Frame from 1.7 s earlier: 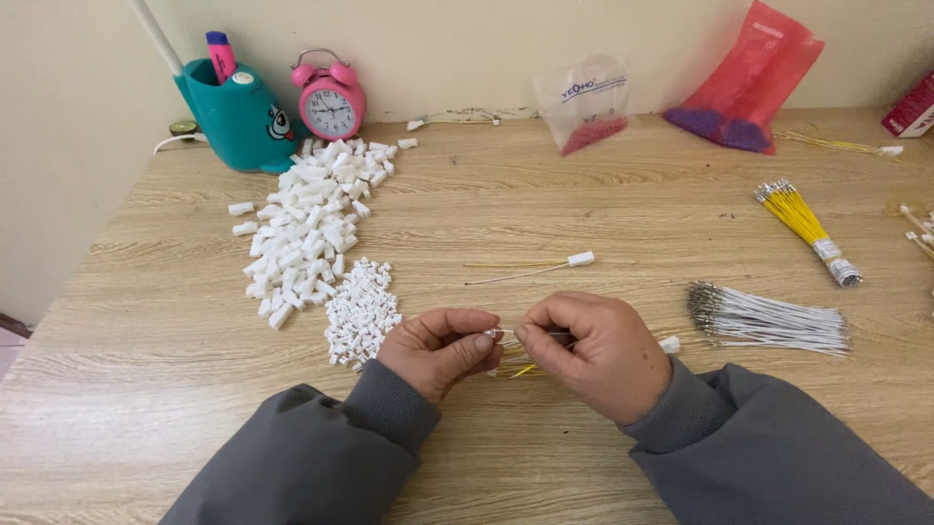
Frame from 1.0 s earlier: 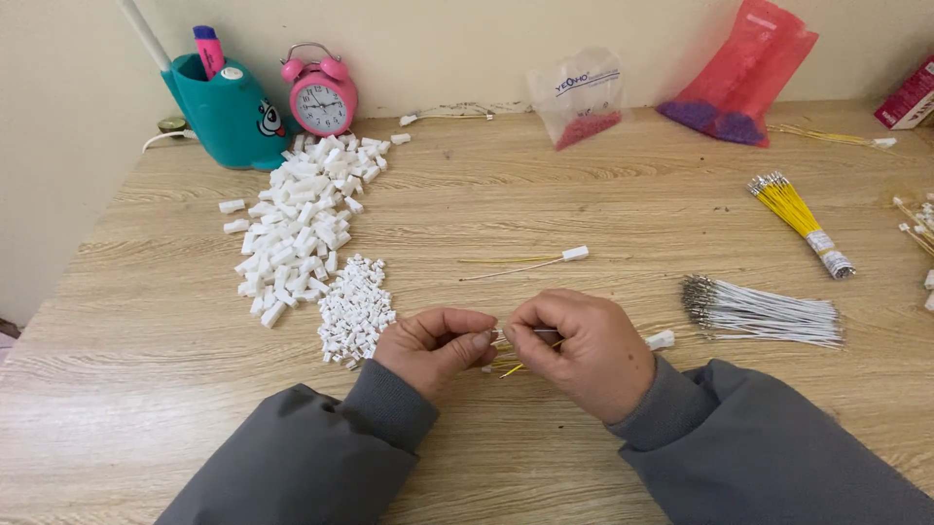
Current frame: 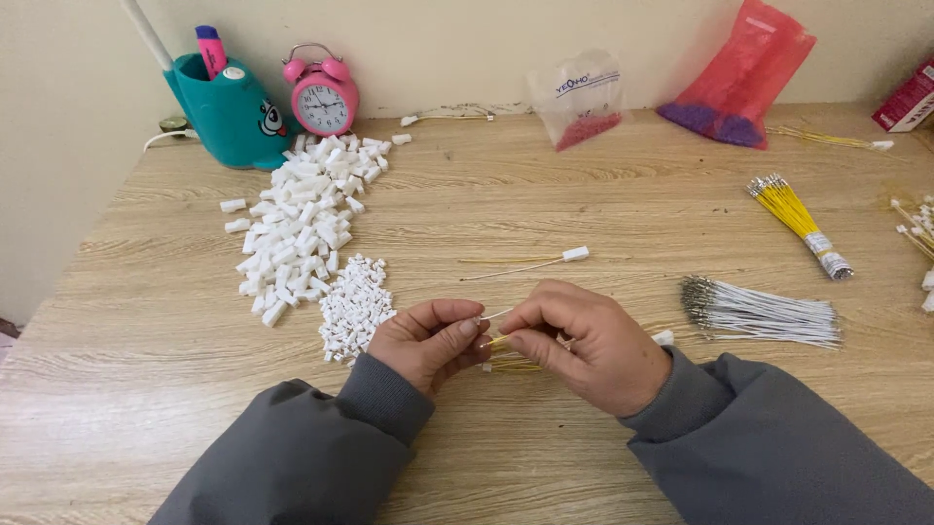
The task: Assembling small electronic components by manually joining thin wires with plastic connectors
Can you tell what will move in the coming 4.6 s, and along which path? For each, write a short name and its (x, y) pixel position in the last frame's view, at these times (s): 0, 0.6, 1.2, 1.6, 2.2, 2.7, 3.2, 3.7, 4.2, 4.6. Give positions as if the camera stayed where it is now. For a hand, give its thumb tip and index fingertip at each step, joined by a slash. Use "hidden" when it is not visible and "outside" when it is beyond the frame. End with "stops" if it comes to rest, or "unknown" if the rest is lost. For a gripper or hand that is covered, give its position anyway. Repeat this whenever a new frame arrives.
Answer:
yellow and white wire pair with white plug: (527, 265) (527, 265) (527, 265) (527, 265) (527, 264) (517, 249) (501, 291) (535, 323) (550, 303) (559, 317)
small white plastic connector: (479, 319) (488, 328) (491, 330) (490, 328) (494, 343) hidden hidden hidden hidden hidden
left hand: (475, 325)/(479, 311) (483, 332)/(486, 317) (485, 337)/(488, 320) (482, 335)/(484, 320) (483, 347)/(494, 336) (471, 318)/(461, 281) (442, 304)/(442, 300) (482, 325)/(484, 327) (370, 287)/(373, 263) (396, 325)/(396, 317)
right hand: (508, 331)/(506, 332) (515, 324)/(521, 335) (514, 326)/(521, 336) (506, 330)/(511, 335) (590, 254)/(579, 236) (566, 269)/(566, 260) (566, 277)/(554, 277) (499, 320)/(492, 322) (523, 298)/(519, 299) (521, 309)/(518, 302)

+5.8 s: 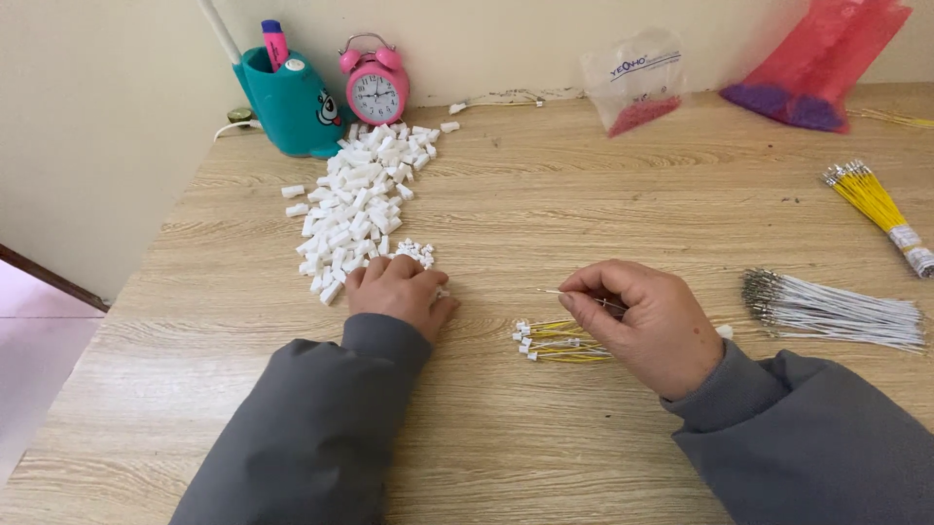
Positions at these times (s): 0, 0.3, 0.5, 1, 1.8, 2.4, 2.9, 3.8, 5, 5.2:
yellow and white wire pair with white plug: (609, 303) (609, 301) (609, 300) (602, 304) (600, 310) (598, 312) (598, 312) (597, 316) (580, 313) (584, 305)
small white plastic connector: hidden hidden (456, 284) (523, 302) (533, 307) (536, 309) (534, 309) (534, 312) (525, 309) (514, 301)
left hand: (448, 300)/(440, 288) (451, 293)/(444, 290) (458, 288)/(455, 282) (525, 308)/(527, 290) (527, 311)/(531, 298) (530, 312)/(531, 299) (527, 318)/(528, 305) (524, 320)/(525, 306) (524, 315)/(525, 307) (511, 309)/(511, 297)
right hand: (571, 294)/(566, 290) (572, 295)/(566, 290) (573, 294)/(567, 290) (569, 296)/(563, 303) (564, 303)/(566, 312) (563, 304)/(571, 316) (563, 309)/(569, 318) (563, 311)/(570, 321) (554, 308)/(556, 314) (566, 294)/(555, 292)

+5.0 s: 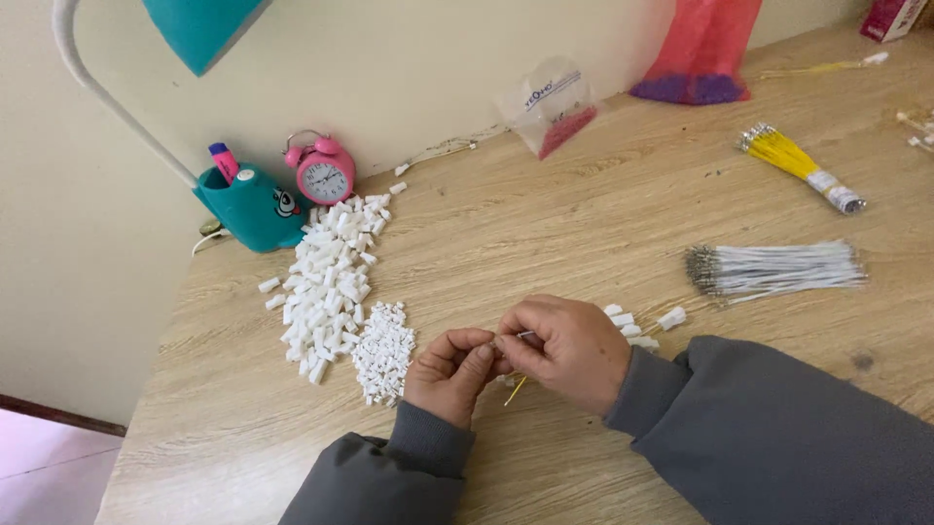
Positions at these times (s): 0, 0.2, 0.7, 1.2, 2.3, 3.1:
right hand: (503, 341)/(507, 345) (503, 328)/(497, 327) (505, 338)/(514, 342) (512, 336)/(520, 345) (506, 336)/(515, 347) (506, 341)/(513, 348)

